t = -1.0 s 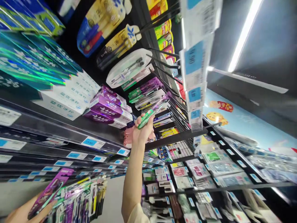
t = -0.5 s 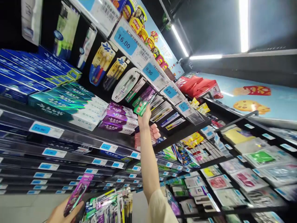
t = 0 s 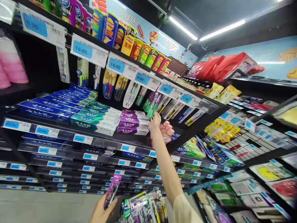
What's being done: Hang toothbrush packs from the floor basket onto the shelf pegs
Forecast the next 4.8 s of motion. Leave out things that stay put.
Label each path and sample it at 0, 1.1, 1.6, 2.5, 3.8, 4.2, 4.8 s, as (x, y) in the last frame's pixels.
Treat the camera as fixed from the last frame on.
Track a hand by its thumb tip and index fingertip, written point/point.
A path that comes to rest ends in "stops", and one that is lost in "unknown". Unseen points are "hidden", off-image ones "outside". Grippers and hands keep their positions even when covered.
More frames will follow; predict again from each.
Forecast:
purple and green toothbrush pack: (111, 192) (134, 169) (158, 149) (177, 124) (158, 110) (155, 106) (164, 106)
left hand: (117, 197)/(115, 201) (136, 159)/(136, 152) (157, 134)/(161, 126) (178, 108)/(184, 100) (163, 104)/(163, 97) (160, 100)/(158, 98) (166, 113)/(168, 102)
right hand: (155, 110)/(153, 112) (133, 190)/(130, 188) (160, 165)/(159, 162) (175, 137)/(177, 139) (150, 167)/(147, 162) unknown

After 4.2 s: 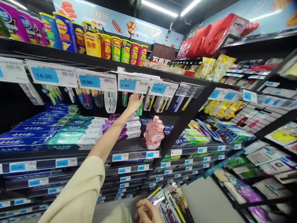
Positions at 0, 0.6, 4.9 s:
purple and green toothbrush pack: (140, 104) (144, 103) (157, 104)
left hand: (143, 96)/(141, 94) (149, 110)/(148, 97) outside

